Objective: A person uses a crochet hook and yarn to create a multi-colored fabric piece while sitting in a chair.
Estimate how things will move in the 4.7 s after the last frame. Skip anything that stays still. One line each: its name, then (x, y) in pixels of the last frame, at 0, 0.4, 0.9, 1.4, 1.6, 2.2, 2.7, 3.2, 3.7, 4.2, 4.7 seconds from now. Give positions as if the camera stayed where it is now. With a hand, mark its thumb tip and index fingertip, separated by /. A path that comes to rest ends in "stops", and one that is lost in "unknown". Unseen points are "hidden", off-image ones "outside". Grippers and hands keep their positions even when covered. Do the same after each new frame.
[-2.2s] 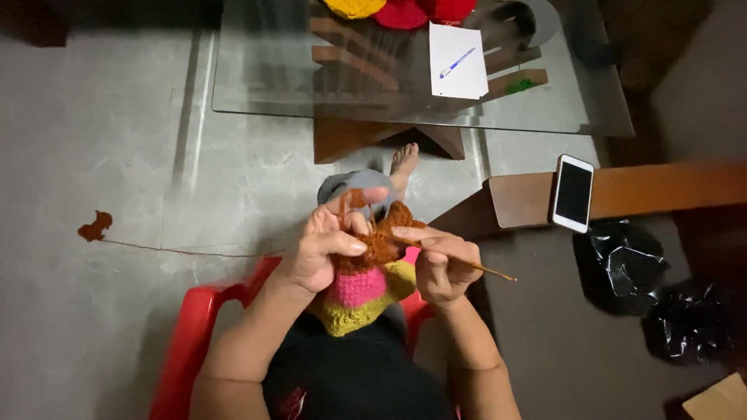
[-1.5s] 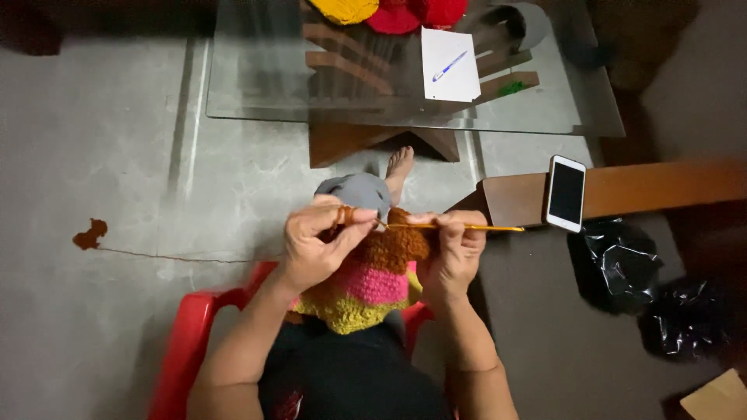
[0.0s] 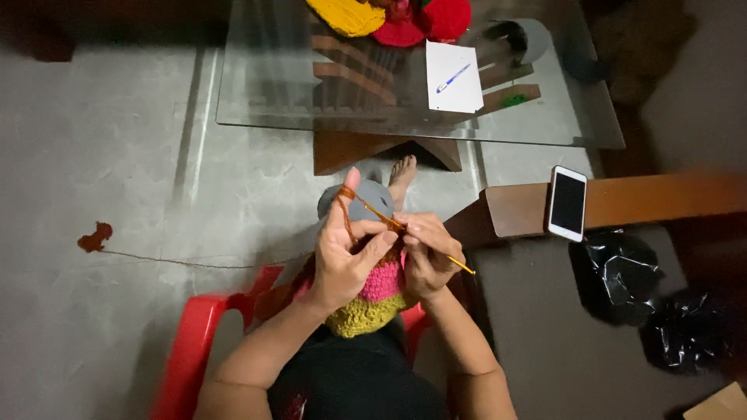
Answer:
orange crochet hook: (414, 234) (441, 236) (432, 247) (437, 241) (439, 231) (458, 233) (461, 241) (429, 221) (442, 218) (432, 224) (446, 217)
left hand: (391, 236)/(350, 174) (376, 231)/(342, 165) (397, 246)/(366, 176) (398, 241)/(370, 183) (394, 238)/(368, 180) (388, 243)/(370, 183) (393, 261)/(384, 188) (388, 240)/(371, 186) (391, 246)/(376, 186) (381, 249)/(384, 195) (388, 229)/(378, 196)
right hand: (407, 236)/(407, 228) (426, 230)/(422, 225) (421, 242)/(414, 235) (426, 240)/(421, 229) (439, 232)/(429, 225) (460, 233)/(444, 227) (459, 242)/(445, 243) (433, 216)/(425, 219) (449, 214)/(436, 214) (439, 219)/(427, 223) (446, 211)/(435, 214)

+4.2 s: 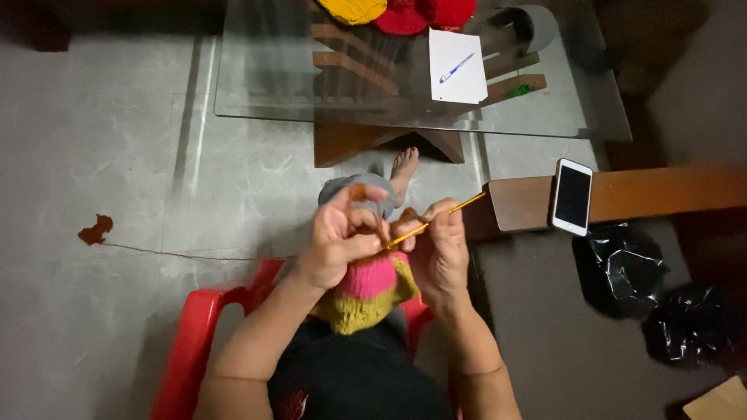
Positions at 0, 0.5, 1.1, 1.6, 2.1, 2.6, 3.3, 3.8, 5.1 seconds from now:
orange crochet hook: (434, 220) (449, 212) (443, 219) (432, 217) (445, 213) (414, 249) (444, 276) (436, 231) (448, 214)
left hand: (383, 246)/(385, 190) (390, 225)/(379, 191) (400, 257)/(352, 154) (399, 246)/(367, 167) (389, 250)/(371, 179) (375, 234)/(364, 192) (386, 247)/(370, 189) (403, 248)/(395, 202) (413, 244)/(323, 157)
right hand: (441, 215)/(429, 219) (449, 207)/(438, 210) (441, 217)/(434, 221) (421, 211)/(417, 209) (449, 208)/(438, 209) (407, 247)/(402, 258) (430, 281)/(418, 262) (439, 232)/(425, 227) (447, 207)/(442, 211)

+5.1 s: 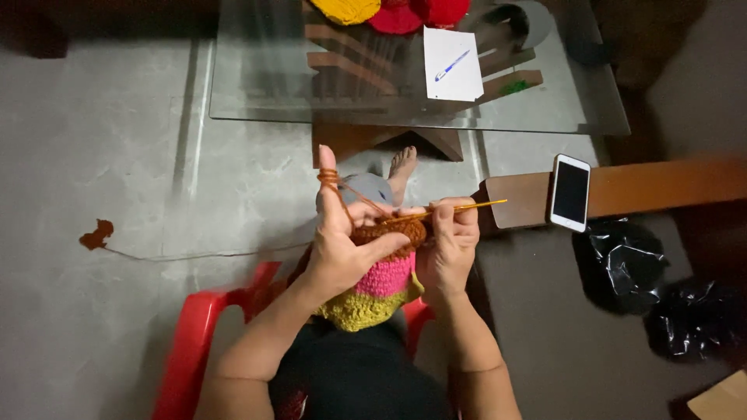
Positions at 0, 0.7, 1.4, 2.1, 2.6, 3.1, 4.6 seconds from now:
orange crochet hook: (444, 211) (418, 230) (429, 227) (424, 228) (412, 234) (418, 242) (455, 242)
brown, pink and yellow crochet piece: (376, 275) (366, 278) (369, 283) (368, 282) (369, 284) (369, 285) (362, 282)
left hand: (407, 241)/(316, 156) (385, 238)/(337, 158) (390, 240)/(340, 167) (394, 235)/(339, 163) (392, 241)/(334, 166) (390, 240)/(325, 167) (374, 250)/(374, 180)
right hand: (443, 204)/(437, 208) (407, 229)/(401, 222) (423, 222)/(415, 220) (412, 224)/(405, 216) (400, 236)/(399, 225) (390, 234)/(391, 224) (452, 244)/(438, 237)

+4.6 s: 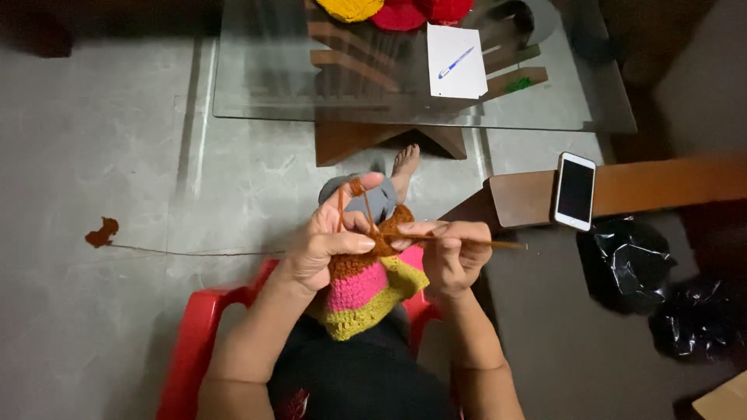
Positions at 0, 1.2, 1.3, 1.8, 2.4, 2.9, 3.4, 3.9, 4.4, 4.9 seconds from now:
orange crochet hook: (458, 240) (416, 239) (417, 237) (443, 213) (454, 242) (433, 256) (448, 231) (447, 225) (461, 215) (453, 211)
left hand: (377, 248)/(376, 178) (383, 249)/(358, 169) (385, 250)/(362, 173) (375, 244)/(363, 182) (377, 237)/(355, 180) (374, 236)/(358, 180) (379, 234)/(365, 193) (387, 240)/(375, 190) (353, 207)/(353, 209) (399, 246)/(355, 162)
right hand: (454, 242)/(441, 235) (404, 230)/(400, 230) (402, 233)/(401, 229) (452, 204)/(437, 208) (438, 242)/(423, 243) (422, 255)/(408, 245) (459, 233)/(445, 228) (451, 224)/(434, 225) (459, 210)/(449, 216) (444, 206)/(435, 211)

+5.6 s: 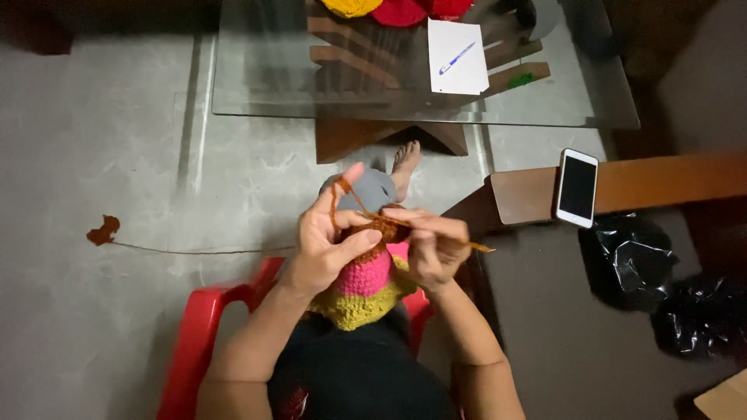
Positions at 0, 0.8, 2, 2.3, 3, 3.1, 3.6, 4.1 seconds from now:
orange crochet hook: (430, 231) (438, 230) (427, 231) (447, 225) (449, 231) (447, 231) (449, 221) (451, 230)
left hand: (378, 240)/(354, 171) (390, 244)/(373, 184) (390, 247)/(369, 182) (386, 247)/(366, 177) (377, 245)/(378, 193) (385, 241)/(378, 191) (396, 248)/(383, 191) (382, 254)/(384, 199)
right hand: (417, 230)/(408, 226) (428, 227)/(422, 223) (417, 229)/(420, 223) (443, 221)/(442, 219) (453, 229)/(450, 228) (448, 228)/(447, 226) (451, 217)/(449, 216) (453, 225)/(452, 225)

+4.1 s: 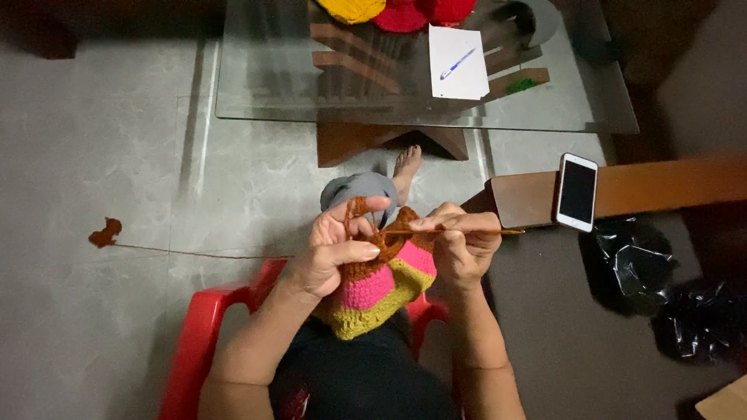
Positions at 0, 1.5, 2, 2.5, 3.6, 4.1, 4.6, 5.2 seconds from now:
orange crochet hook: (453, 232) (438, 217) (420, 229) (433, 207) (439, 204) (450, 230) (442, 221) (414, 260)
left hand: (384, 255)/(386, 201) (386, 247)/(361, 172) (381, 235)/(370, 184) (373, 239)/(371, 197) (388, 252)/(384, 201) (378, 242)/(376, 201) (373, 248)/(376, 201) (358, 229)/(362, 198)
right hand: (454, 227)/(453, 227) (422, 210)/(425, 216) (405, 222)/(409, 216) (442, 197)/(435, 201) (444, 195)/(440, 200) (433, 220)/(428, 238) (435, 216)/(435, 222) (387, 247)/(382, 249)

